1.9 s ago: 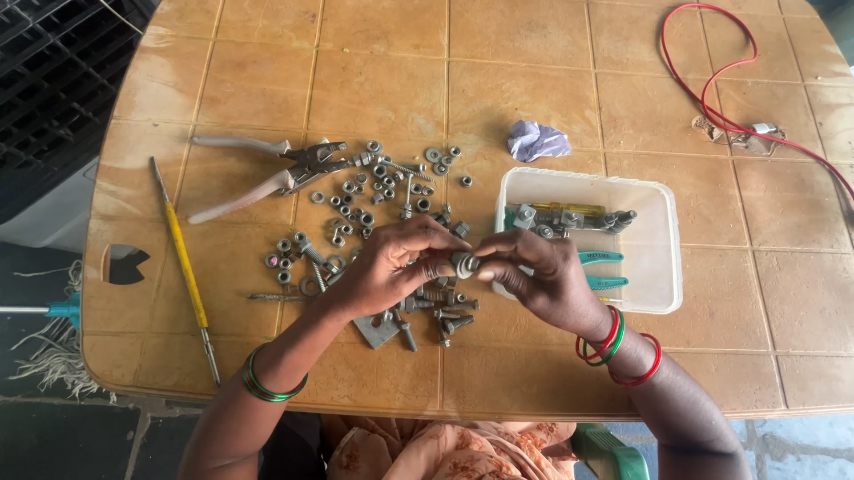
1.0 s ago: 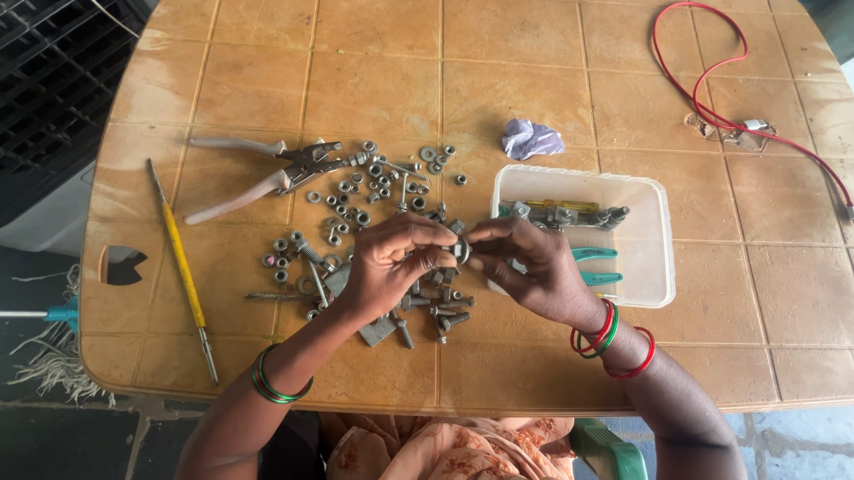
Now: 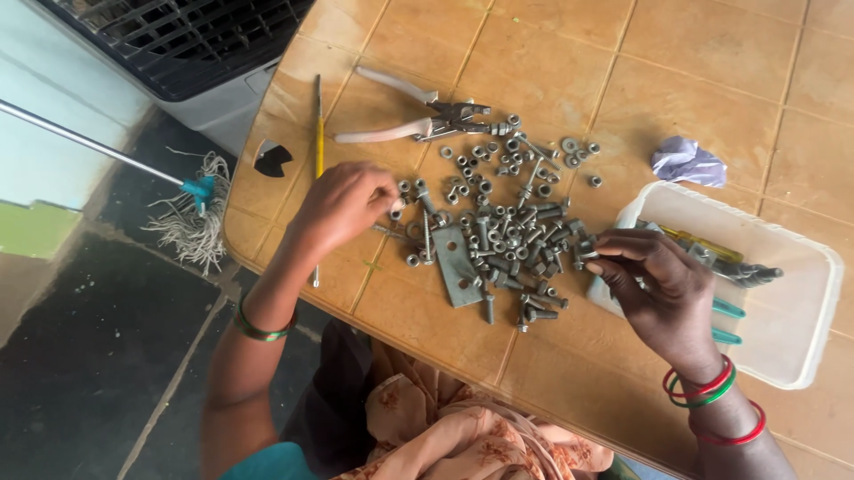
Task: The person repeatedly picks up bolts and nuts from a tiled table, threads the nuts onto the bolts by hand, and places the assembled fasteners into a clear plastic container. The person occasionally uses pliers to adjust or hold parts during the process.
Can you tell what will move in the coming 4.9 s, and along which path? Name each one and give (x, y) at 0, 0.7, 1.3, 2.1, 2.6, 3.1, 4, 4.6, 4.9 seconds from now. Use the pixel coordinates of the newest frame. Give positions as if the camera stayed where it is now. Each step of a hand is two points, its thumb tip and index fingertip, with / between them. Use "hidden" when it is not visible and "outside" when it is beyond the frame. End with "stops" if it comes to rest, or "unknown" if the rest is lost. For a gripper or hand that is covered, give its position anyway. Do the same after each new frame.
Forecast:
small steel washer: hidden (463, 205) (575, 219) (587, 235) (590, 231) hidden hidden hidden hidden
left hand: (397, 200)/(392, 195) (459, 211)/(458, 196) (576, 227)/(587, 225) (580, 240)/(592, 234) (577, 236)/(592, 223) (579, 243)/(589, 225) (555, 180)/(575, 163) (506, 172)/(515, 161) (467, 210)/(464, 200)

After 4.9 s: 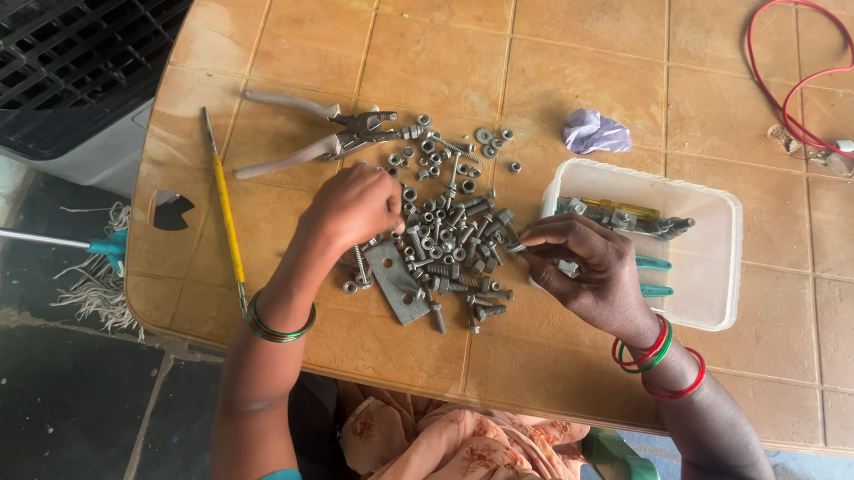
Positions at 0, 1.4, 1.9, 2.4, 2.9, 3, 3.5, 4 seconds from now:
small steel washer: hidden (437, 205) (505, 222) (508, 238) hidden hidden hidden hidden
left hand: (394, 224)/(388, 215) (430, 200)/(437, 187) (492, 227)/(503, 221) (500, 249)/(508, 233) (471, 211)/(475, 195) (434, 196)/(427, 185) (405, 222)/(400, 208) (379, 214)/(365, 212)

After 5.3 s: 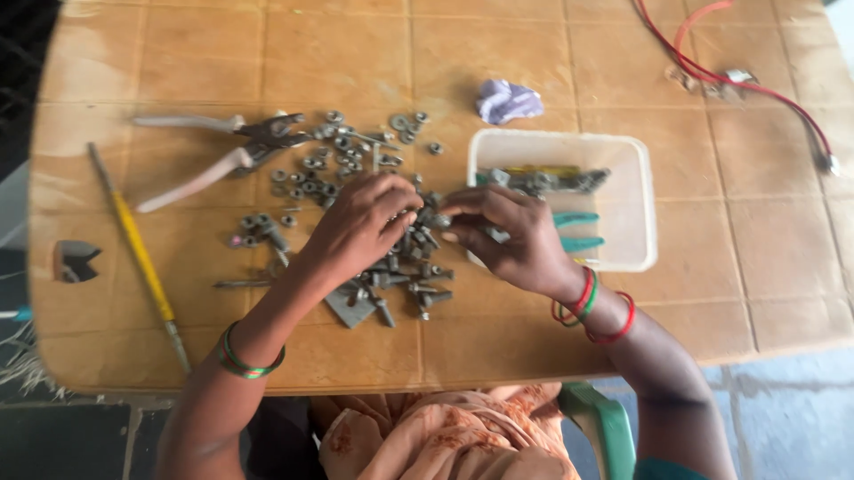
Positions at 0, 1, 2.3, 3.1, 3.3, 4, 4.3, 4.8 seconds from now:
left hand: (412, 215)/(414, 204) (479, 311)/(488, 308) (422, 199)/(428, 179) (431, 230)/(412, 226) (429, 221)/(412, 220) (416, 191)/(432, 189) (425, 204)/(432, 184) (429, 213)/(434, 187)
right hand: (454, 230)/(450, 208) (455, 231)/(453, 206) (453, 224)/(441, 196) (453, 224)/(446, 201) (455, 222)/(446, 198) (455, 224)/(451, 198) (455, 222)/(446, 189) (454, 228)/(445, 201)

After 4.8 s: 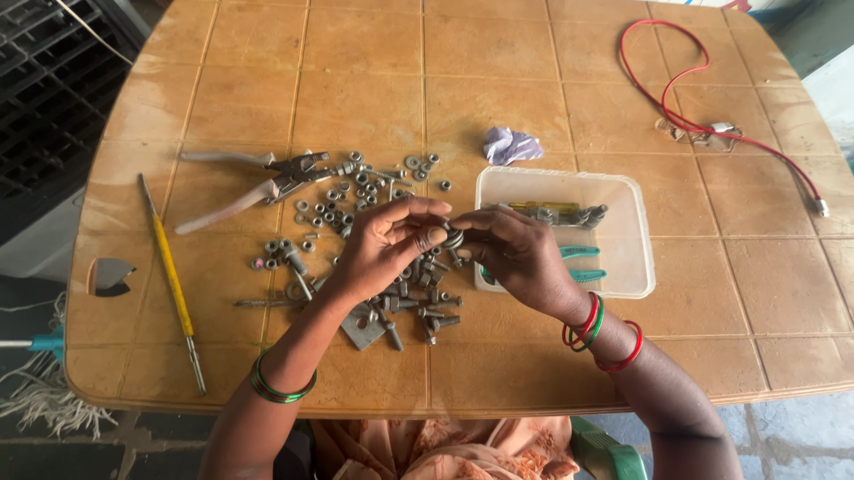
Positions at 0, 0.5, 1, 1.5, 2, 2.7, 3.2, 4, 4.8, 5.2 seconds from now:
steel bolt with stacked washers: (452, 237) (463, 224) (458, 227) (451, 244) (444, 249) (447, 250) (445, 250) (453, 257) (456, 249) (462, 245)
left hand: (441, 236)/(447, 212) (418, 230)/(418, 203) (412, 241)/(420, 221) (388, 225)/(390, 207) (372, 235)/(394, 216) (376, 233)/(374, 225) (429, 236)/(434, 219) (439, 258)/(443, 245) (444, 249)/(441, 229) (463, 266)/(456, 226)
right hand: (464, 250)/(456, 224) (475, 236)/(469, 208) (469, 242)/(465, 211) (466, 257)/(462, 231) (461, 263)/(451, 233) (457, 266)/(453, 236) (462, 268)/(453, 239) (469, 258)/(465, 243) (470, 263)/(471, 241) (474, 260)/(480, 241)

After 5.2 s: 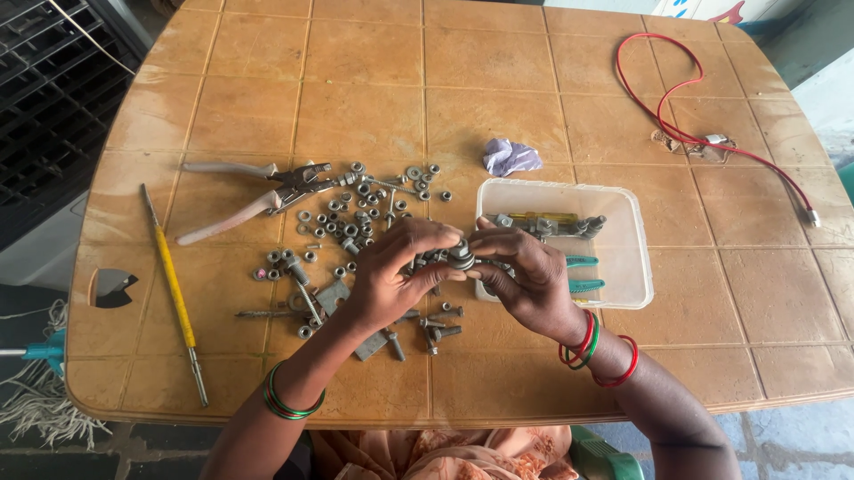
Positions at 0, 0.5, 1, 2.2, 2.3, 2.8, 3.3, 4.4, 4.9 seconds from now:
steel bolt with stacked washers: (460, 256) (462, 269) (471, 280) (437, 240) (437, 239) (432, 238) (445, 241) (449, 250) (462, 243)
left hand: (461, 276)/(455, 238) (458, 275)/(457, 254) (474, 299)/(473, 247) (446, 247)/(453, 217) (445, 245)/(455, 217) (438, 238)/(461, 228) (430, 232)/(457, 237) (449, 258)/(456, 234) (424, 256)/(422, 240)
right hand: (472, 271)/(478, 252) (483, 275)/(473, 258) (492, 280)/(485, 277) (462, 270)/(464, 246) (462, 268)/(466, 246) (471, 266)/(471, 252) (475, 268)/(475, 250) (470, 270)/(463, 236) (471, 261)/(468, 234)

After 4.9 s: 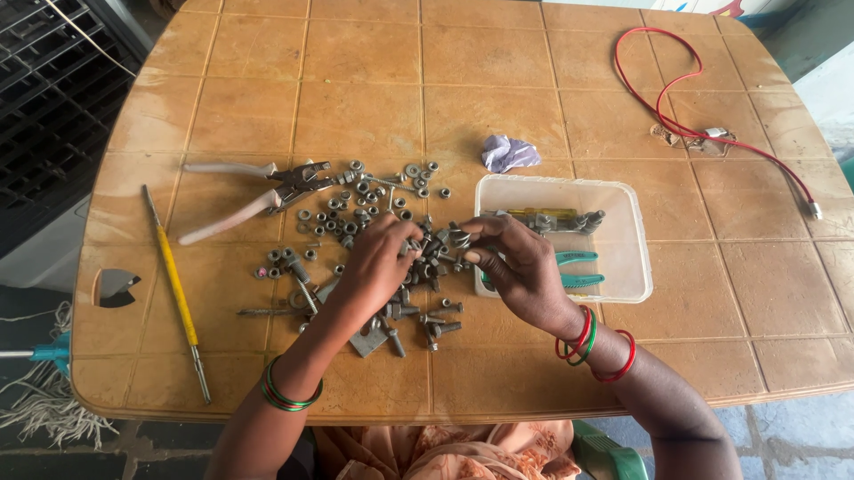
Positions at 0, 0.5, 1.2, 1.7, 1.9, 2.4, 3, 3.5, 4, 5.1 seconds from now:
steel bolt with stacked washers: (459, 237) (455, 233) (458, 241) (457, 249) (460, 248) (349, 169) (339, 172) (355, 174) (388, 253) hidden
small steel nut: hidden hidden hidden hidden hidden hidden hidden (406, 243) (446, 232) (440, 246)
left hand: (422, 251)/(420, 236) (439, 239)/(439, 229) (450, 255)/(449, 231) (452, 264)/(450, 226) (456, 266)/(459, 237) (350, 191)/(336, 151) (341, 193)/(326, 157) (354, 195)/(348, 161) (394, 262)/(401, 245) (395, 240)/(400, 238)
right hand: (468, 255)/(465, 228) (465, 252)/(465, 224) (475, 248)/(471, 228) (476, 252)/(475, 238) (475, 253)/(474, 238) (471, 251)/(466, 239) (398, 263)/(377, 248) (410, 258)/(398, 242) (458, 244)/(440, 223) (448, 261)/(437, 237)

